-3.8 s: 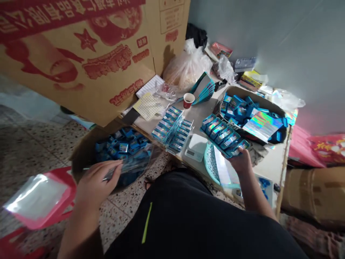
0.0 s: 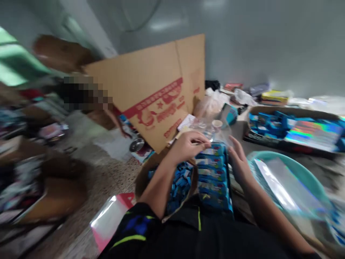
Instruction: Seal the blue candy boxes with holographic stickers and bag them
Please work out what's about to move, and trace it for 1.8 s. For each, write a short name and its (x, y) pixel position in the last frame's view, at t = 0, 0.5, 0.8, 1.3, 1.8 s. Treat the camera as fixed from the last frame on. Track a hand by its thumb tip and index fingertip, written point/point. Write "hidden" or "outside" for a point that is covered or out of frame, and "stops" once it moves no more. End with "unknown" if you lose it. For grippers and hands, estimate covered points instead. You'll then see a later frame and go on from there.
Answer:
stack of blue candy boxes: (213, 175) (213, 181) (212, 184) (211, 185) (210, 191)
left hand: (212, 146)/(211, 147) (211, 148)/(211, 148) (210, 152)/(210, 149) (206, 143)/(206, 144) (205, 155)/(208, 154)

